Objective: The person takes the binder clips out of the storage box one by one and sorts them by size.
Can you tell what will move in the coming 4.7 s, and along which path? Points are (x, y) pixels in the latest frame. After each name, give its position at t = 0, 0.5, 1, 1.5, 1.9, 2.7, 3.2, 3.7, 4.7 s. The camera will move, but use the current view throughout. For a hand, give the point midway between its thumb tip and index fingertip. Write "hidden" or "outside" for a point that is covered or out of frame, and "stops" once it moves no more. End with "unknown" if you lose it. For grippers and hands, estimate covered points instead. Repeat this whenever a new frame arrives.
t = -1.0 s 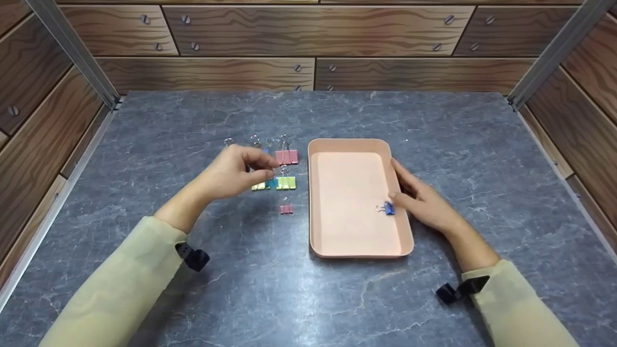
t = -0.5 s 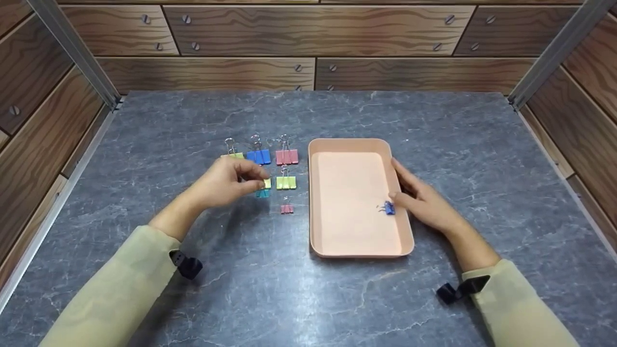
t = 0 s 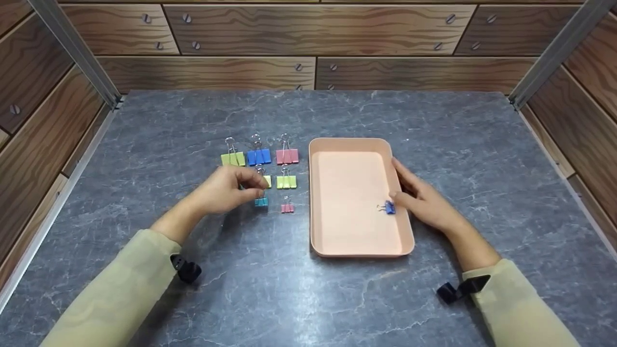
left hand: (275, 196) (275, 201) (276, 202) (276, 203) (276, 204) (289, 186) (348, 189) (380, 200) (394, 212)

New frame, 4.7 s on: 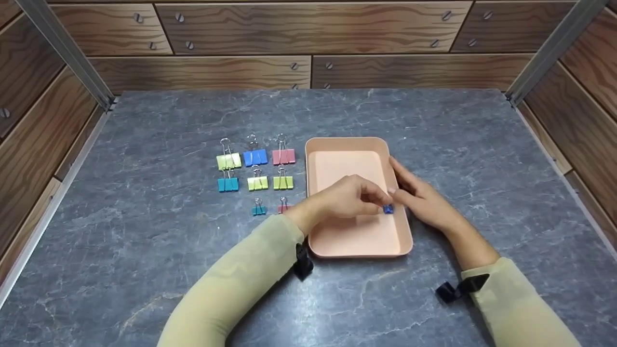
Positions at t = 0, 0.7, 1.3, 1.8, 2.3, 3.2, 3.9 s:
small blue binder clip: (388, 208) (388, 209) (373, 192) (329, 181) (279, 174) (239, 194) (229, 208)
left hand: (392, 211) (391, 213) (378, 198) (337, 181) (287, 172) (251, 189) (242, 203)

